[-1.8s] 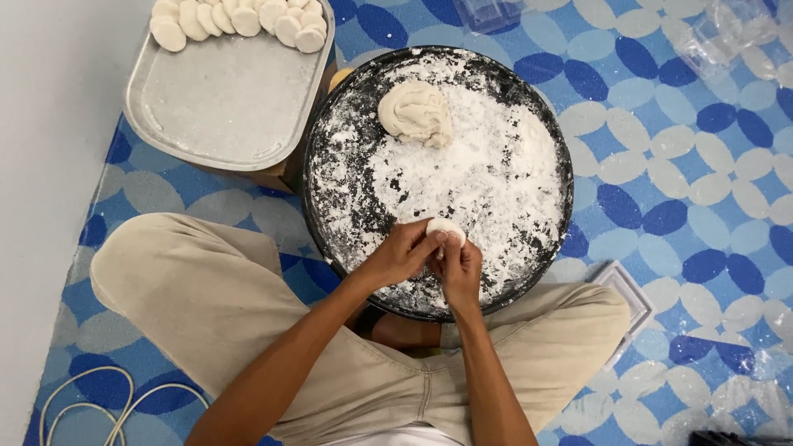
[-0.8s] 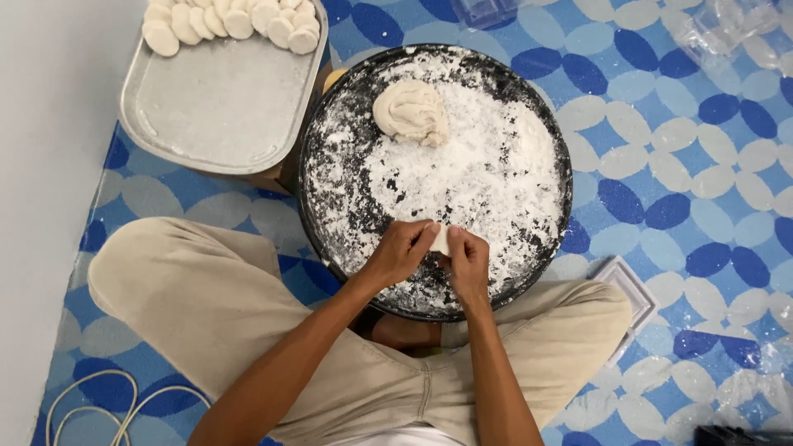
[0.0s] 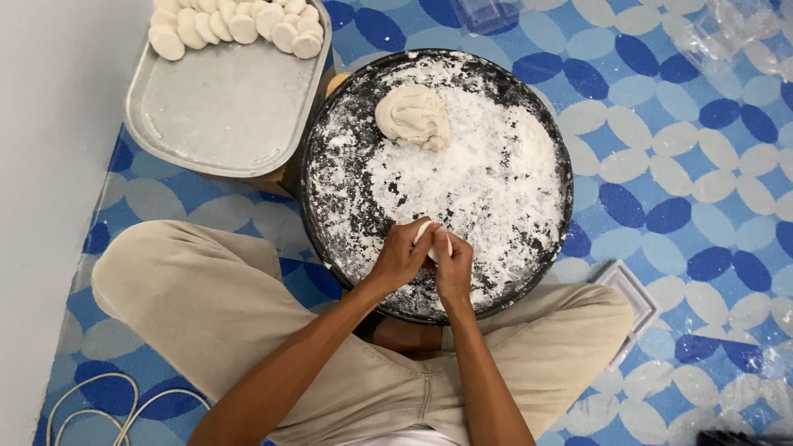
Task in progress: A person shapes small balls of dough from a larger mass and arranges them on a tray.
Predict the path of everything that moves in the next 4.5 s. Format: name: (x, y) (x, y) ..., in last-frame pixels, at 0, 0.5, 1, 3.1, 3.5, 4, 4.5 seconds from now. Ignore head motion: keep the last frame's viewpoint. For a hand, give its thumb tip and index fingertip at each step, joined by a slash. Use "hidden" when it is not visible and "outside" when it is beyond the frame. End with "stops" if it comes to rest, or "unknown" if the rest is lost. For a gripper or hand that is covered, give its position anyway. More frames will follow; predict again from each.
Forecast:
small piece of white dough: (432, 238) (431, 234) (438, 250) hidden (446, 226) (441, 218) (442, 213)
left hand: (433, 222)/(434, 249) (429, 222)/(428, 247) (439, 238)/(429, 253) (438, 200)/(429, 166) (457, 227)/(453, 218) (427, 204)/(427, 224) (410, 201)/(412, 219)
right hand: (453, 234)/(436, 254) (435, 225)/(425, 251) (478, 221)/(445, 216) (450, 231)/(441, 191) (495, 190)/(486, 166) (451, 224)/(449, 213) (466, 219)/(461, 210)

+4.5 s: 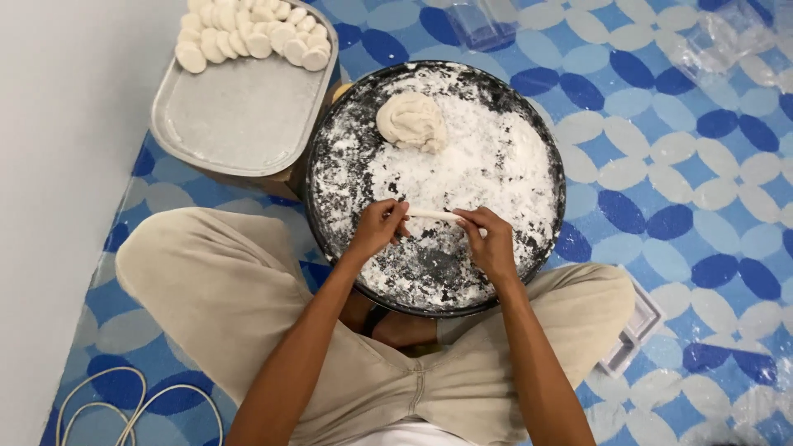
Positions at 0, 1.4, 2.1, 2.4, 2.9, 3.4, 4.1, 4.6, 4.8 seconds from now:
small piece of white dough: (435, 216) (446, 224) (445, 220) (451, 223) (445, 229) (433, 209) (431, 224) (434, 208) (435, 226)
left hand: (405, 204)/(407, 222) (440, 229)/(435, 189) (451, 224)/(430, 185) (454, 238)/(448, 200) (430, 262)/(430, 224) (435, 225)/(434, 189) (440, 242)/(425, 205) (438, 222)/(423, 186) (431, 255)/(420, 217)
right hand: (458, 221)/(453, 213) (453, 264)/(459, 223) (454, 259)/(460, 226) (450, 259)/(460, 223) (455, 258)/(466, 220) (407, 225)/(441, 195) (411, 237)/(436, 205) (416, 218)/(446, 182) (417, 251)/(446, 212)

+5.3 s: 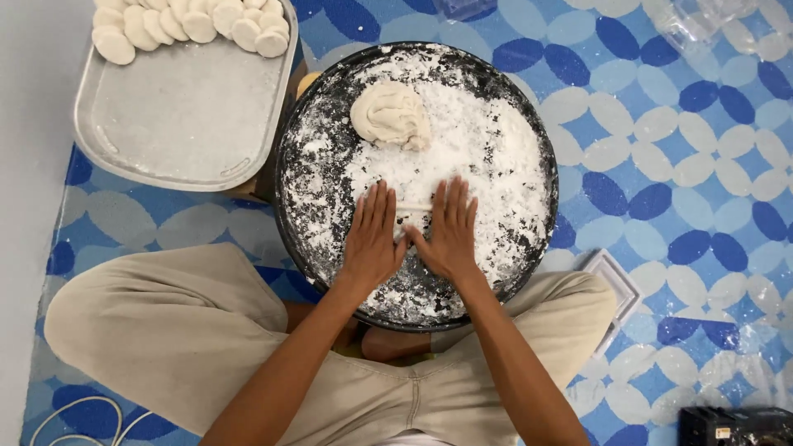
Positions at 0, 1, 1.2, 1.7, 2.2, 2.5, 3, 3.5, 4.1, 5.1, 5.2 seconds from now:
small piece of white dough: (415, 207) (432, 193) (430, 194) (428, 195) (428, 195) (429, 197) (422, 196) (412, 191) (413, 189) (409, 188) (407, 186)
left hand: (408, 232)/(392, 190) (410, 212)/(410, 183) (412, 213)/(410, 183) (412, 213)/(411, 182) (401, 202)/(409, 184) (420, 224)/(427, 189) (421, 222)/(416, 178) (406, 210)/(396, 174) (402, 190)/(401, 180) (381, 229)/(392, 191) (387, 222)/(394, 184)
right hand: (405, 223)/(441, 180) (452, 202)/(466, 185) (453, 197)/(459, 189) (453, 194)/(459, 191) (417, 290)/(410, 283) (426, 215)/(435, 184) (388, 224)/(418, 185) (398, 211)/(425, 173) (410, 210)/(425, 179) (400, 221)/(411, 185) (400, 217)/(411, 178)

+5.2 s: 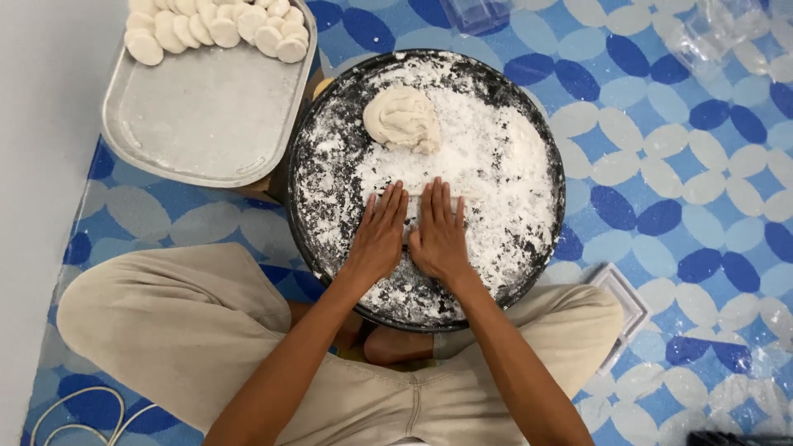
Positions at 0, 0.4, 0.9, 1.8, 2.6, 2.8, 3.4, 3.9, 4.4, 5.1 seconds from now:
small piece of white dough: (419, 192) (426, 194) (416, 190) (423, 179) (440, 187) (427, 191) (422, 180) (424, 188) (429, 192) (448, 199)
left hand: (398, 227)/(406, 189) (402, 222)/(410, 184) (404, 217)/(406, 178) (403, 213)/(400, 174) (395, 217)/(399, 181) (399, 218)/(404, 182) (409, 220)/(409, 179) (416, 220)/(410, 180) (418, 222)/(407, 181) (425, 224)/(434, 187)
right hand: (411, 222)/(423, 185) (409, 226)/(414, 187) (415, 213)/(423, 178) (428, 203)/(449, 172) (396, 206)/(413, 174) (395, 209)/(415, 175) (401, 208)/(432, 171) (409, 219)/(437, 183) (424, 219)/(456, 186) (439, 231)/(469, 197)

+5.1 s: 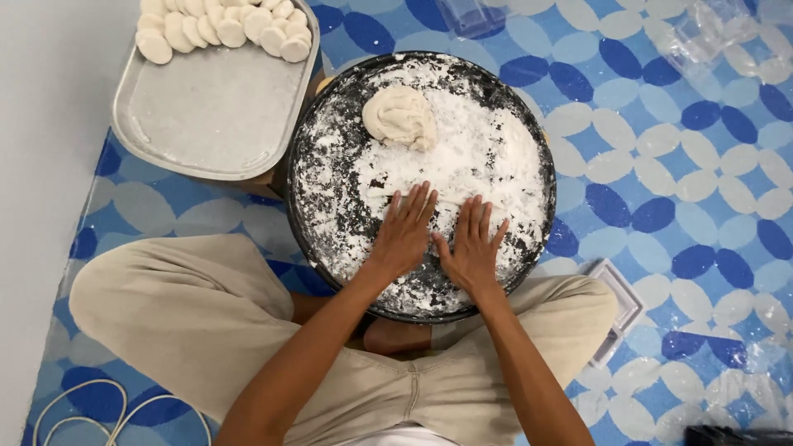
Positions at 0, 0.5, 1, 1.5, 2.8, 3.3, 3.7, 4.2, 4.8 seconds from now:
small piece of white dough: (442, 199) (441, 185) (436, 193) (438, 194) (432, 197) (431, 207) (440, 225) (434, 228) (427, 218)
left hand: (420, 223)/(428, 188) (430, 219)/(426, 180) (427, 218)/(418, 180) (424, 221)/(415, 181) (370, 194)/(368, 185) (353, 190)/(358, 185) (427, 228)/(434, 205) (426, 241)/(431, 193) (390, 219)/(392, 209)
right hand: (434, 231)/(463, 197) (445, 203)/(470, 176) (440, 216)/(459, 189) (433, 226)/(457, 196) (488, 216)/(494, 212) (506, 222)/(510, 216) (445, 241)/(442, 216) (448, 228)/(444, 214) (467, 216)/(467, 213)

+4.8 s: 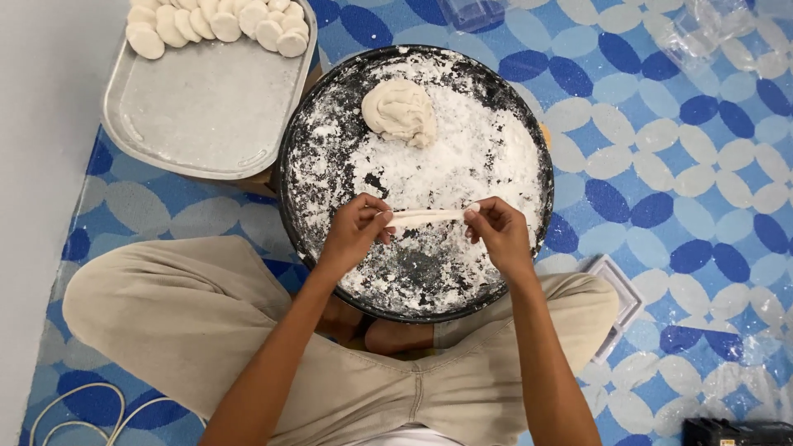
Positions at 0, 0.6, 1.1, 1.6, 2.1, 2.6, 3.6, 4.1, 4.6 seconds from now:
small piece of white dough: (428, 217) (412, 210) (391, 207) (408, 211) (402, 211) (399, 210) (401, 212) (415, 211) (416, 201)
left hand: (389, 217)/(391, 207) (370, 201)/(371, 200) (355, 193)/(354, 193) (419, 241)/(412, 205) (374, 204)/(389, 190) (365, 189)/(369, 181) (358, 193)/(359, 189) (372, 191)/(370, 194) (372, 177)/(375, 175)
right hand: (467, 215)/(468, 211) (455, 222)/(457, 208) (423, 215)/(419, 208) (427, 221)/(428, 216) (439, 244)/(425, 228) (431, 232)/(430, 224) (447, 225)/(438, 212) (456, 223)/(463, 219) (456, 222)/(452, 218)

